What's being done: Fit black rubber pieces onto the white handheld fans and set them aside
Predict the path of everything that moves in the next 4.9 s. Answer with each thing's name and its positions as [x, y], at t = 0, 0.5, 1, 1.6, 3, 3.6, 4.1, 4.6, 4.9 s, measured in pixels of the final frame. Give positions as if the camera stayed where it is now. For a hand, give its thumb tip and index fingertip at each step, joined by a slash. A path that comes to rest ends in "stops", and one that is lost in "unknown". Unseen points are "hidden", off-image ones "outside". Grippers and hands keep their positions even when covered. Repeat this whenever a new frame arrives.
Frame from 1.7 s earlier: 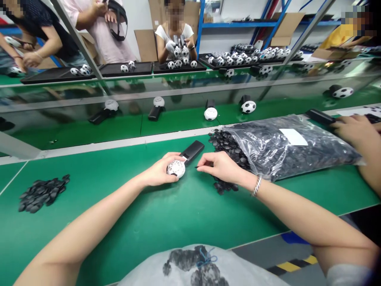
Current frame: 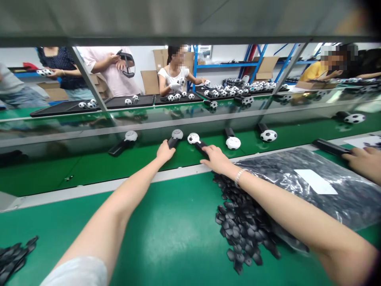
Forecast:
white soccer-ball handheld fan with black handle: [198, 142] [223, 177] stops
white soccer-ball handheld fan with black handle: [174, 139] [164, 253] outside outside outside outside outside outside outside
left hand: [174, 150]/[168, 141] [145, 251]/[151, 216] [180, 240]/[185, 205] [186, 250]/[184, 209] [165, 237]/[190, 214] [193, 251]/[188, 214] [195, 248]/[191, 219] [192, 252]/[189, 219] [191, 254]/[191, 219]
right hand: [203, 163]/[204, 153] [220, 213]/[217, 211] [211, 228]/[212, 228] [192, 249]/[187, 247] [208, 234]/[202, 232] [191, 248]/[190, 239] [190, 248]/[191, 229] [215, 215]/[214, 210] [207, 225]/[205, 221]

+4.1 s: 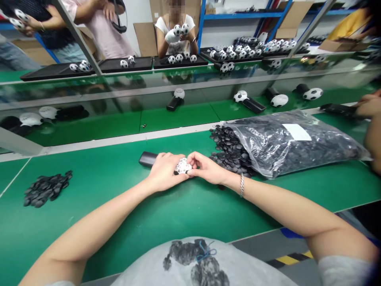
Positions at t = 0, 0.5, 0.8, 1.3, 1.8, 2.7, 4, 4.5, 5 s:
left hand: [190, 175]/[188, 160] [188, 178]/[187, 160] [187, 179]/[188, 161] [188, 178]/[187, 161] [185, 183]/[186, 163] [184, 182]/[191, 170] [179, 181]/[183, 161] [183, 176]/[183, 162] [180, 171]/[178, 154]
right hand: [186, 174]/[188, 164] [208, 157]/[208, 155] [201, 166]/[200, 165] [201, 165]/[195, 165] [189, 177]/[190, 176] [188, 173]/[193, 171] [187, 171]/[182, 175] [182, 172]/[181, 159] [190, 169]/[184, 152]

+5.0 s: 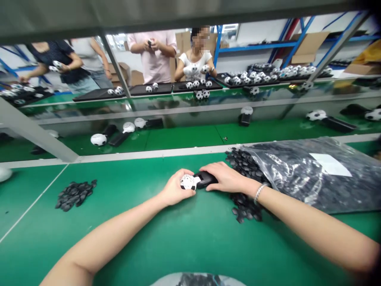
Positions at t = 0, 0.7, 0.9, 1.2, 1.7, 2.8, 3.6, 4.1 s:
white soccer-ball handheld fan with black handle: [196, 181] [200, 136] [210, 134] stops
white soccer-ball handheld fan with black handle: [147, 123] [147, 123] [150, 111] [148, 105] [161, 126] [199, 149] [195, 205] [197, 198]
left hand: [195, 193]/[194, 175] [155, 128]/[152, 115] [156, 129]/[153, 121] [165, 131]/[165, 125] [158, 137]/[167, 131] [184, 159]/[186, 152] [195, 208]/[199, 183] [199, 206]/[200, 180]
right hand: [205, 192]/[199, 173] [204, 139]/[206, 130] [212, 156]/[209, 148] [236, 189]/[230, 182] [238, 184]/[232, 185] [231, 179]/[225, 179] [225, 190]/[221, 187] [211, 205]/[211, 204]

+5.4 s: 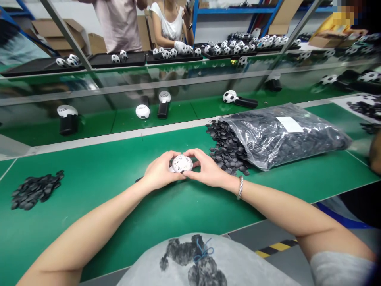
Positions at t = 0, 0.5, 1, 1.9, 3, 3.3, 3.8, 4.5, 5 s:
white soccer-ball handheld fan with black handle: [179, 165] [177, 166] [177, 163] [178, 164] [179, 159] stops
left hand: [186, 176]/[182, 157] [175, 170]/[184, 153] [187, 178]/[185, 152] [188, 176]/[186, 154] [189, 174]/[190, 157] [187, 173]/[190, 159] [175, 176]/[182, 156] [180, 175]/[181, 156] [183, 171]/[181, 156]
right hand: [185, 175]/[183, 158] [212, 150]/[213, 152] [197, 166]/[196, 166] [201, 158]/[203, 158] [189, 170]/[190, 167] [188, 168]/[190, 164] [208, 160]/[204, 158] [186, 165]/[181, 168] [183, 166]/[182, 166]

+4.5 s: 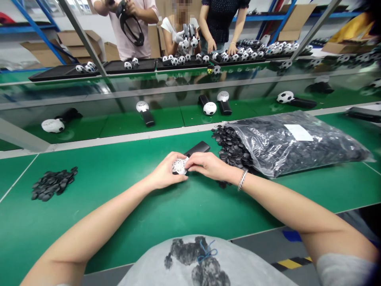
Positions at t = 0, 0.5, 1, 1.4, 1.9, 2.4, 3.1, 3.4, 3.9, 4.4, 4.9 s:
white soccer-ball handheld fan with black handle: [185, 162] [185, 160] [185, 160] [186, 160] [195, 137] [202, 104] [219, 105] stops
white soccer-ball handheld fan with black handle: [208, 106] [208, 106] [208, 106] [208, 106] [208, 106] [237, 94] [191, 156] [183, 157] [177, 155] [183, 161] [188, 167]
left hand: [185, 177]/[187, 159] [187, 174]/[187, 160] [185, 173]/[186, 159] [184, 174]/[187, 160] [189, 151]/[190, 140] [204, 120]/[198, 107] [178, 166]/[180, 153] [179, 168]/[174, 159] [170, 155]/[167, 158] [178, 166]/[175, 160] [183, 175]/[183, 152]
right hand: [190, 169]/[186, 171] [188, 169]/[187, 169] [187, 170]/[189, 170] [186, 169]/[189, 169] [202, 136]/[204, 133] [229, 109]/[233, 99] [222, 162]/[217, 156] [222, 163]/[220, 165] [223, 162]/[219, 160] [223, 156]/[219, 156] [202, 167]/[202, 167]

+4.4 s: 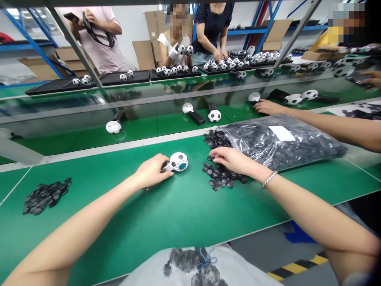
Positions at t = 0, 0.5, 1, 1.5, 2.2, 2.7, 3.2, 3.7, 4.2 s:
left hand: [172, 171]/[169, 165] [177, 180]/[177, 157] [183, 174]/[180, 156] [184, 175]/[181, 157] [184, 176]/[182, 157] [176, 175]/[182, 157] [166, 169]/[185, 159] [185, 180]/[184, 157] [184, 176]/[185, 160]
right hand: [215, 159]/[211, 159] [195, 171]/[194, 170] [186, 174]/[189, 170] [184, 173]/[186, 162] [185, 174]/[183, 159] [203, 160]/[203, 159] [200, 165]/[197, 164] [187, 174]/[187, 175] [191, 166]/[193, 165]

